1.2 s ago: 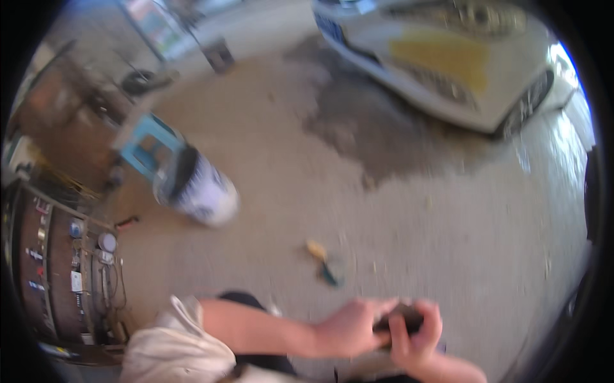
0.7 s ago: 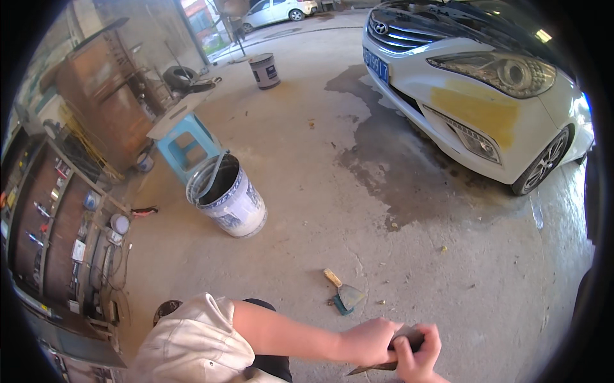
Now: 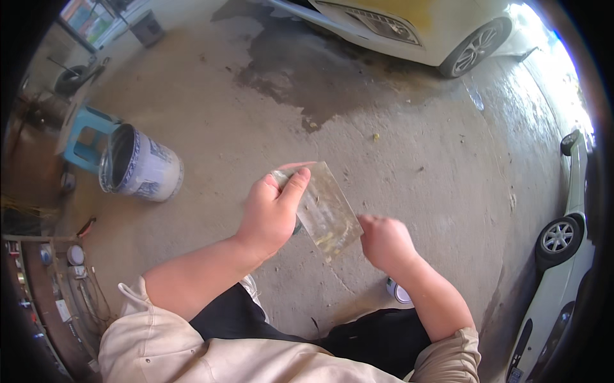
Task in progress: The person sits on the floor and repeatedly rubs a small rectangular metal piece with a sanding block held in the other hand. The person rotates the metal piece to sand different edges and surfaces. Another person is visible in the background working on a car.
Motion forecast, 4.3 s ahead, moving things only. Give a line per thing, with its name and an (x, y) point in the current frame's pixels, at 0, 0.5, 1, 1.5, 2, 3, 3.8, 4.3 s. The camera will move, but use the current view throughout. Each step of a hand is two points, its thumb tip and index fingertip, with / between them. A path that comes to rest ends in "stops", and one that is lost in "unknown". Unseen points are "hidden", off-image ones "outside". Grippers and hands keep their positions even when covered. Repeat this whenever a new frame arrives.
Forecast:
long metal putty scraper blade: (321, 209) (323, 211) (310, 227) (294, 245) (308, 251) hidden (381, 211) (381, 211)
short dark metal putty scraper blade: (384, 215) (385, 215) (386, 216) (372, 225) (343, 257) (362, 233) (362, 228) (362, 228)
left hand: (304, 173)/(315, 174) (302, 172)/(319, 179) (308, 170)/(314, 181) (301, 162)/(348, 195) (318, 196)/(342, 193) (280, 155)/(299, 153) (288, 228)/(292, 193) (322, 343)/(304, 327)
right hand: (370, 229)/(362, 216) (375, 222)/(370, 199) (394, 214)/(396, 206) (382, 212)/(378, 206) (343, 258)/(350, 238) (356, 224)/(363, 217) (364, 243)/(368, 219) (299, 335)/(305, 301)

